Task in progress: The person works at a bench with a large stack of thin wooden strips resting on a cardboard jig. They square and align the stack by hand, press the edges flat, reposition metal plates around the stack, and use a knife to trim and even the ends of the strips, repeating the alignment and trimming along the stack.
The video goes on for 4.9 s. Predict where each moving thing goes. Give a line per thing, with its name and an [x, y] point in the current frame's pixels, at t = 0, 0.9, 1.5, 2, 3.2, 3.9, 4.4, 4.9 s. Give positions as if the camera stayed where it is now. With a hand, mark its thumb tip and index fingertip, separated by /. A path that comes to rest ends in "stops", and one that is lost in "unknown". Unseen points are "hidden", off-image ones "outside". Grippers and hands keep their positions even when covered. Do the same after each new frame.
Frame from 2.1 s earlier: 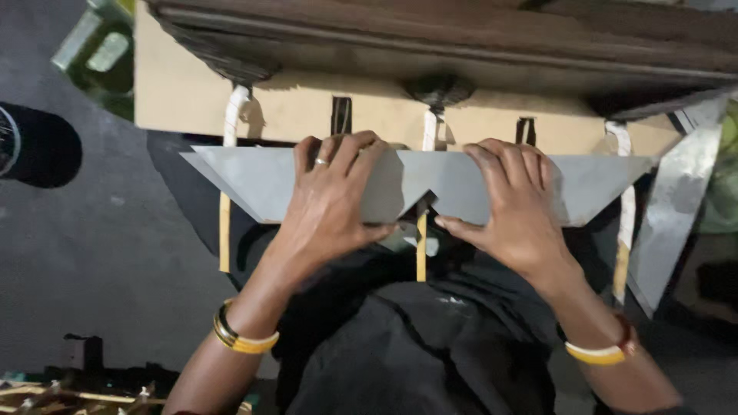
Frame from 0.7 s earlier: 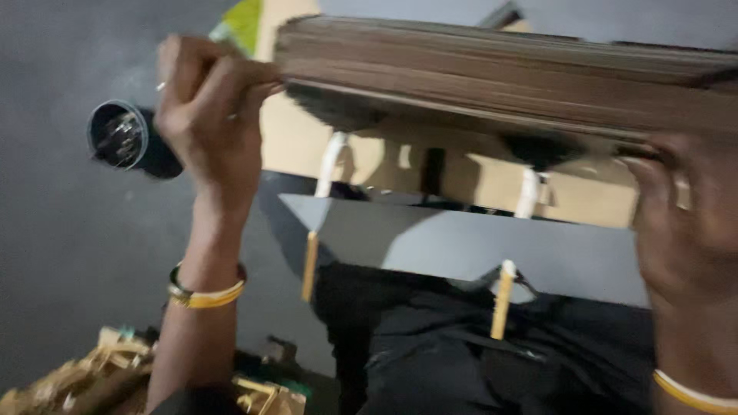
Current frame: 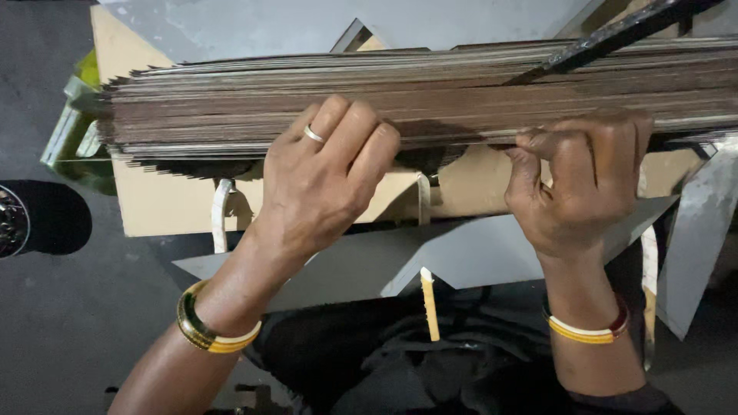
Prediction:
grey notched metal plate: [427, 248] [427, 248] [427, 248] [427, 248] [443, 237] [500, 163] [498, 156] [503, 153]
left hand: [365, 145]/[373, 137] [271, 159]/[283, 52] [294, 146]/[327, 99] [288, 146]/[327, 108] [355, 238]/[379, 222] [390, 144]/[433, 112] [406, 135]/[443, 98] [397, 153]/[451, 106]
right hand: [522, 132]/[537, 160] [548, 132]/[583, 62] [564, 133]/[562, 83] [568, 133]/[564, 74] [649, 204]/[634, 201] outside outside outside

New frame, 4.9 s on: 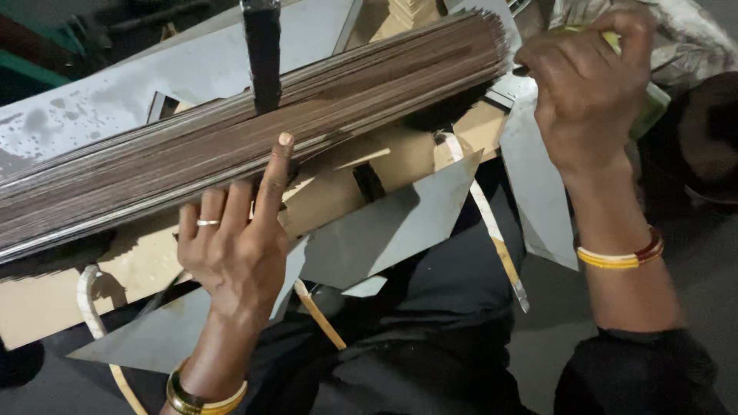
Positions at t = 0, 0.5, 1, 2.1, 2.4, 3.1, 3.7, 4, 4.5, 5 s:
grey notched metal plate: [306, 171] [267, 166] [264, 166] hidden hidden hidden hidden hidden hidden hidden
grey notched metal plate: [306, 254] [306, 254] [306, 254] [306, 254] [306, 254] [282, 261] [212, 202] [180, 199] [207, 184] [200, 187]
left hand: [249, 193]/[274, 142] [216, 183]/[211, 187] [247, 168]/[210, 143] [193, 213]/[163, 140] [188, 205]/[161, 142] [179, 318]/[149, 311] outside outside outside outside
right hand: [553, 57]/[529, 64] [536, 75]/[533, 76] [517, 81]/[523, 59] [450, 136]/[401, 131] [437, 133]/[388, 117] [415, 212]/[419, 196] [404, 158]/[399, 152] [368, 156]/[373, 143] [407, 137]/[409, 139] [377, 152]/[381, 144]

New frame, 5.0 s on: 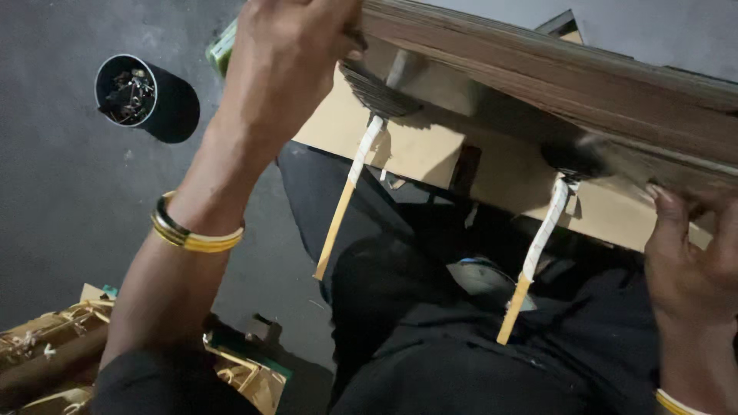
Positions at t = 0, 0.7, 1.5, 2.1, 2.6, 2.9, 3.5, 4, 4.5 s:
grey notched metal plate: [553, 129] [564, 147] [544, 137] [532, 131] [537, 132] [537, 130] [533, 131] [540, 134] [531, 128]
left hand: [343, 35]/[341, 32] [328, 59]/[325, 64] [333, 71]/[331, 85] [333, 71]/[329, 68] [335, 70]/[332, 66] [338, 71]/[333, 69] [339, 72]/[333, 63] [344, 74]/[331, 72] [347, 79]/[332, 77]
right hand: [668, 206]/[690, 204] [691, 273]/[697, 250] [645, 244]/[656, 244] [633, 240]/[643, 241] [638, 235]/[650, 239] [638, 239]/[652, 241] [632, 238]/[646, 240] [637, 237]/[654, 242] [631, 229]/[649, 233]

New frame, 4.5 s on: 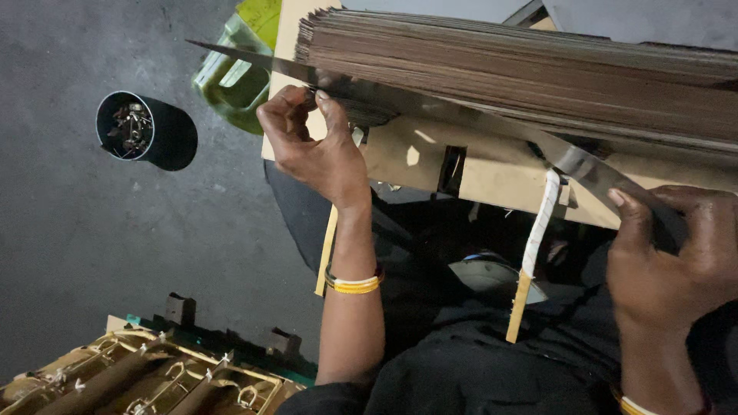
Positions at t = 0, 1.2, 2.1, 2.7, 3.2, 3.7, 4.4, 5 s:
grey notched metal plate: [507, 127] [556, 134] [590, 133] [606, 151] [598, 148] hidden hidden hidden
knife with black taped handle: hidden outside [724, 78] outside outside [726, 61] outside outside
left hand: [322, 97]/[307, 97] [344, 92]/[300, 80] [550, 115]/[571, 109] [565, 127]/[587, 115] [569, 130]/[577, 125] [536, 113]/[573, 48] [437, 131]/[480, 37] [433, 143]/[485, 59]
right hand: [632, 211]/[651, 214] [698, 169]/[726, 154] outside outside [716, 233]/[733, 219] outside [721, 183]/outside [689, 173]/[716, 125]

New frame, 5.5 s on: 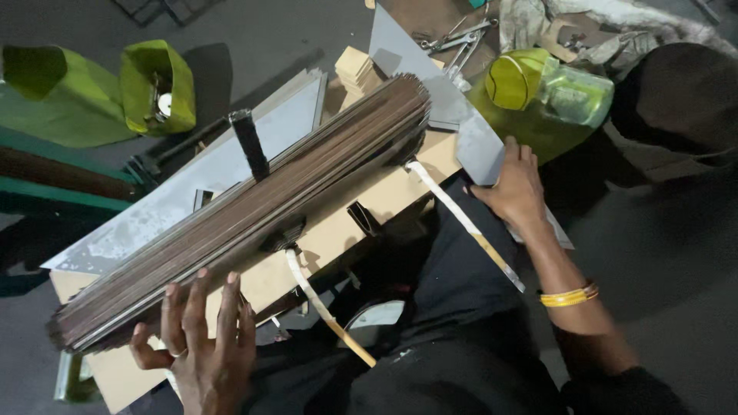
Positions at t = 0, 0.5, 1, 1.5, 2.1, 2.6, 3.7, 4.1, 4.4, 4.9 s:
grey notched metal plate: [467, 127] [491, 109] [326, 282] [314, 281] [293, 297] [293, 294] [292, 181] [290, 189] [296, 185] [241, 226]
left hand: [243, 312]/[231, 283] [284, 270]/[304, 232] [285, 319]/[314, 238] [311, 346]/[284, 286] [350, 312]/[297, 276] [339, 330]/[296, 290] [279, 242]/[267, 220] [279, 251]/[269, 225] [281, 249]/[273, 224] [250, 244]/[242, 242]
right hand: [469, 190]/[507, 137] [501, 190]/[541, 143] [469, 291]/[453, 216] [429, 279]/[376, 231] [377, 294]/[357, 246] [369, 300]/[345, 254] [442, 105]/[435, 109] [447, 107]/[443, 111] [453, 106]/[445, 109] [448, 121]/[442, 116]

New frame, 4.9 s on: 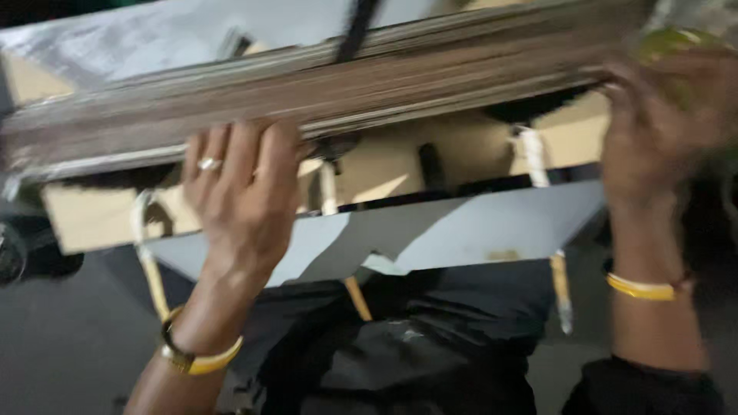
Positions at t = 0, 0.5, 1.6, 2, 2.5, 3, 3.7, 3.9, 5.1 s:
grey notched metal plate: [329, 144] [348, 137] [332, 128] hidden hidden hidden hidden hidden hidden
grey notched metal plate: [375, 233] [375, 233] [375, 233] [375, 220] [375, 217] [395, 226] [270, 157] [260, 136] [326, 126]
left hand: [292, 140]/[284, 134] [301, 147]/[293, 141] [180, 154]/[168, 161] [368, 265]/[340, 190] [369, 259]/[343, 192] [340, 239]/[354, 231] [58, 156]/[45, 168] [50, 159]/[22, 163] [286, 128]/[286, 124]
right hand: [616, 92]/[616, 82] [626, 92]/[624, 87] [584, 105]/[567, 112] [420, 237]/[426, 176] [414, 235]/[419, 183] [471, 232]/[487, 214] [440, 160]/[432, 151] [432, 144]/[427, 130] [408, 118]/[423, 112]

